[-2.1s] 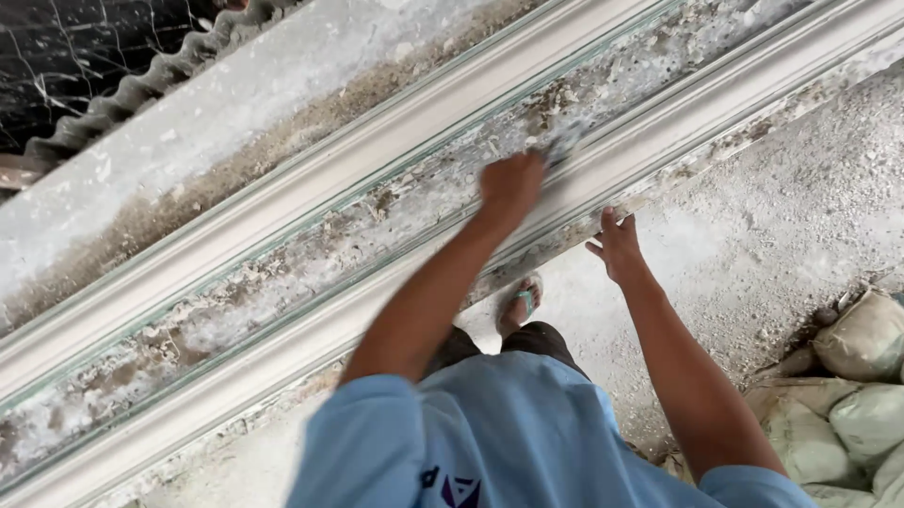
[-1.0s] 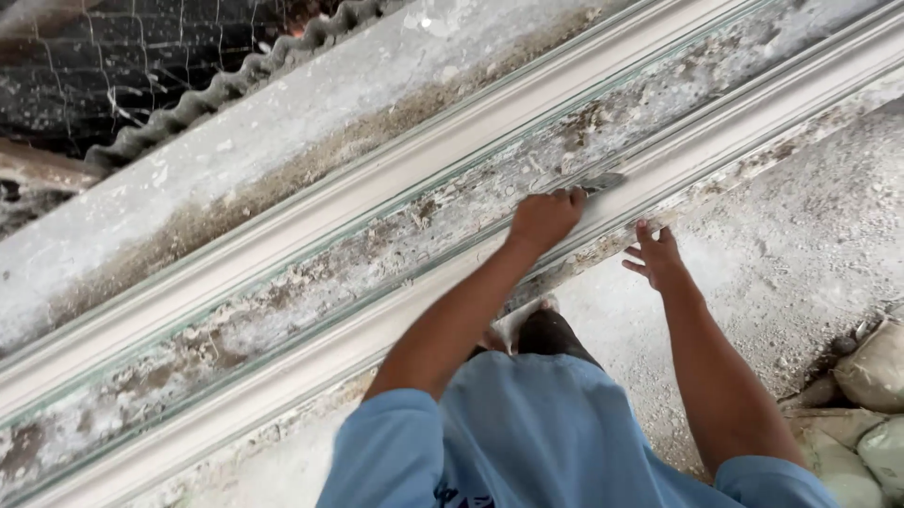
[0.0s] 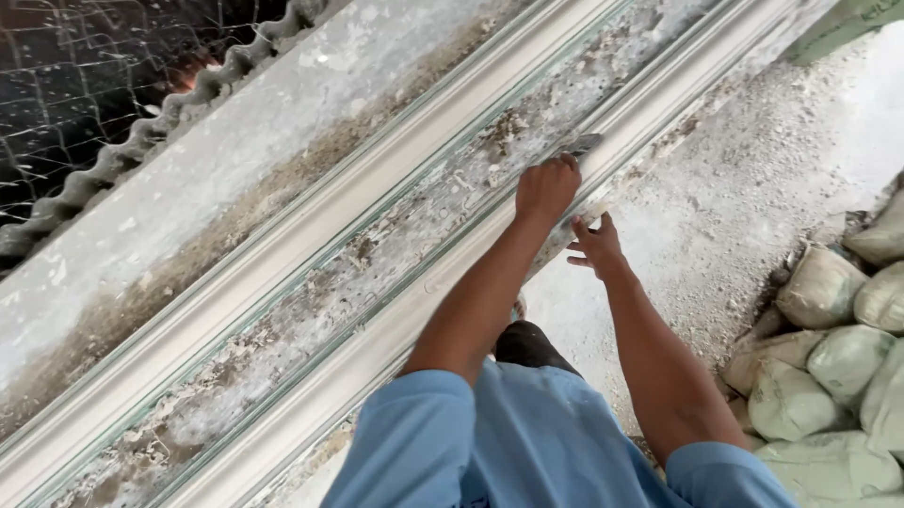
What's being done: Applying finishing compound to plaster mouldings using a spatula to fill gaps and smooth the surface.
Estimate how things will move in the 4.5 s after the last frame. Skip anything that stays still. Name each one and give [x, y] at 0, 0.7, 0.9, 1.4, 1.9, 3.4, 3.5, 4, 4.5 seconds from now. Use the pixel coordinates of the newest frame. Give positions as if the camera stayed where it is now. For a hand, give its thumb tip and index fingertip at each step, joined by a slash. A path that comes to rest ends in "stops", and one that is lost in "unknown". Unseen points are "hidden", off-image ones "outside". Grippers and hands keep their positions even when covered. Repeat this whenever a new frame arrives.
metal putty knife with dark handle: [573, 151] [450, 223] [570, 114] [476, 207] [599, 112] [548, 183] [543, 194] [730, 24] [582, 167]
left hand: [560, 171]/[558, 157] [439, 242]/[429, 228] [562, 132]/[548, 133] [471, 228]/[459, 209] [588, 133]/[575, 118] [520, 219]/[535, 187] [518, 231]/[534, 198] [724, 47]/[717, 46] [558, 201]/[571, 173]
right hand: [572, 218]/[588, 212] [567, 217]/[579, 213] [564, 220]/[569, 216] [675, 128]/[686, 131] [673, 121]/[691, 127] [711, 100]/[707, 105] [712, 101]/[708, 99] [721, 100]/[726, 100] [715, 105]/[718, 106]

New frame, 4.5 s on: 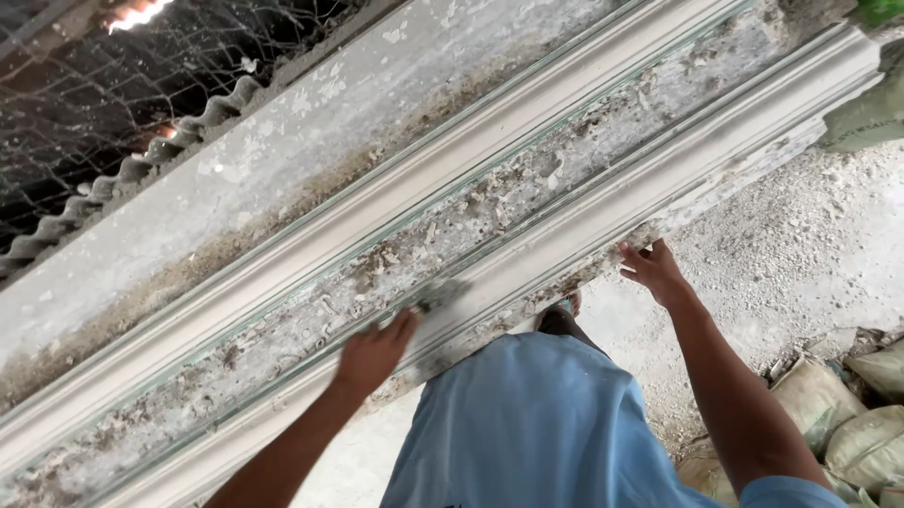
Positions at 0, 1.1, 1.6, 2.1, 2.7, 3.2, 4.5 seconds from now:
metal putty knife with dark handle: [428, 303] [513, 230] [466, 259] [567, 199] [529, 217] [571, 190] [622, 172]
left hand: [392, 335]/[410, 311] [508, 247]/[503, 229] [450, 284]/[452, 259] [560, 219]/[556, 202] [517, 239]/[516, 224] [560, 207]/[556, 193] [621, 187]/[611, 172]
right hand: [621, 244]/[636, 238] [683, 197]/[711, 198] [680, 212]/[701, 211] [672, 216]/[678, 223] [784, 166]/[812, 164] [797, 142]/[825, 121] [794, 153]/[810, 140]

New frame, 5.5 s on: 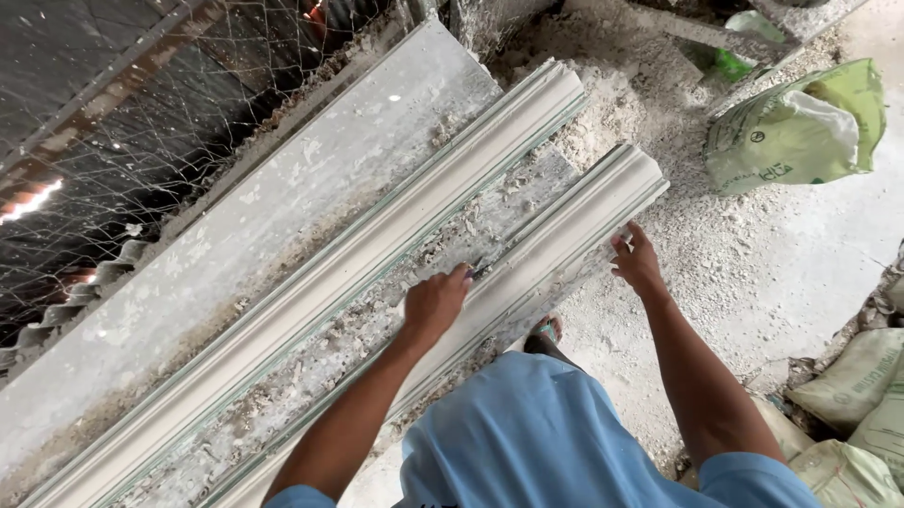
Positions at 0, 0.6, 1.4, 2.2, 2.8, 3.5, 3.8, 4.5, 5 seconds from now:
metal putty knife with dark handle: [475, 270] [457, 274] [485, 251] [474, 263] [484, 266] [581, 186] [597, 154] [584, 149] [468, 263]
left hand: [470, 281]/[464, 269] [449, 286]/[445, 276] [479, 264]/[473, 254] [444, 291]/[461, 265] [457, 303]/[467, 274] [569, 204]/[567, 194] [584, 174]/[580, 173] [574, 164]/[568, 162] [462, 281]/[455, 264]
right hand: [614, 239]/[627, 221] [612, 235]/[625, 218] [612, 230]/[626, 215] [598, 235]/[613, 220] stops

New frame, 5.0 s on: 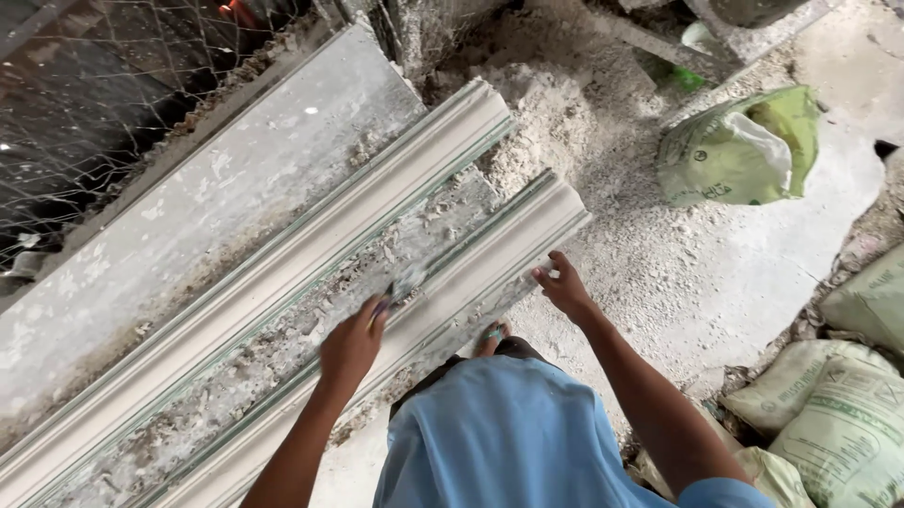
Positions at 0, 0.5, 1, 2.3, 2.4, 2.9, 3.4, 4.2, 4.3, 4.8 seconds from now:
metal putty knife with dark handle: [394, 295] [548, 179] [467, 221] outside outside outside outside outside outside outside
left hand: [385, 314]/[380, 295] [540, 191]/[532, 188] [448, 229]/[455, 229] outside outside outside outside outside outside outside
right hand: [534, 269]/[548, 253] [536, 275]/[552, 258] [536, 279]/[555, 264] [432, 325]/[426, 318] [381, 386]/[377, 378] outside outside outside outside outside

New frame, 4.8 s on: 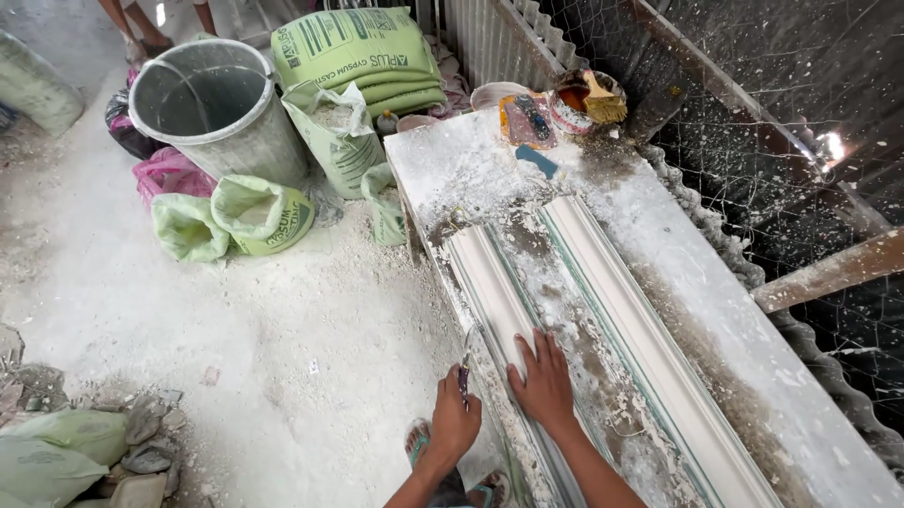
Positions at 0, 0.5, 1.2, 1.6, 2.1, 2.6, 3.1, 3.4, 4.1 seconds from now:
metal putty knife with dark handle: [465, 365] [485, 369] [482, 346] [467, 311] [462, 291] [453, 279] [478, 331] [444, 253] [466, 333]
left hand: [469, 395]/[454, 364] [490, 408]/[474, 378] [488, 387]/[472, 359] [469, 342]/[456, 321] [458, 321]/[452, 300] [449, 306]/[443, 292] [474, 363]/[465, 337] [440, 275]/[431, 268] [431, 326]/[449, 332]
right hand: [511, 365]/[520, 334] [510, 361]/[519, 331] [510, 363]/[519, 331] [511, 363]/[519, 331] [513, 360]/[522, 329] [512, 362]/[521, 330] [514, 359]/[523, 329] [517, 366]/[526, 337] [538, 499]/[560, 488]

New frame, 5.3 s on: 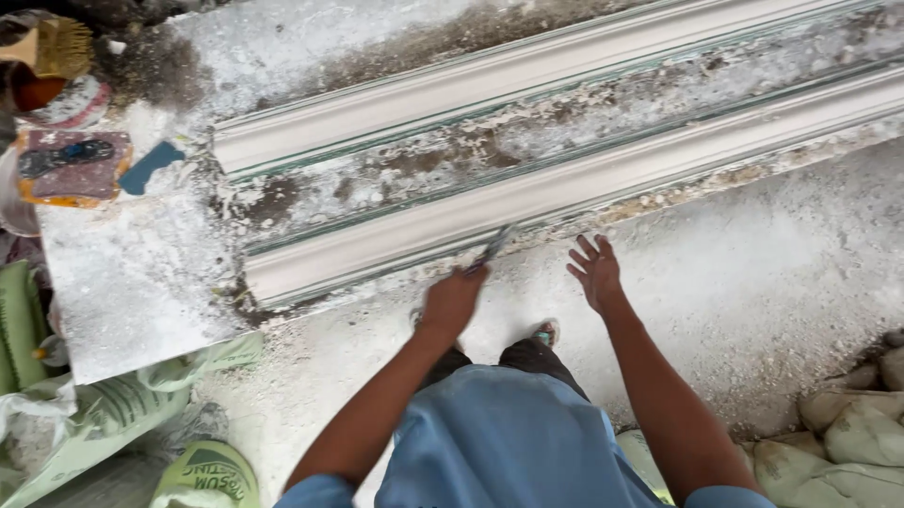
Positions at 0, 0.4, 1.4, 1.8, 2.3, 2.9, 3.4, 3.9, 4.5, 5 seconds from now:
metal putty knife with dark handle: [489, 253] [639, 201] [871, 139] [859, 139] outside outside outside outside outside outside
left hand: [472, 283]/[486, 269] [631, 227]/[633, 222] [858, 163]/[849, 166] [851, 160]/[844, 159] outside outside outside outside outside outside
right hand: [604, 239]/[597, 235] [683, 262]/[672, 256] [855, 299]/[835, 293] outside outside outside outside outside outside outside

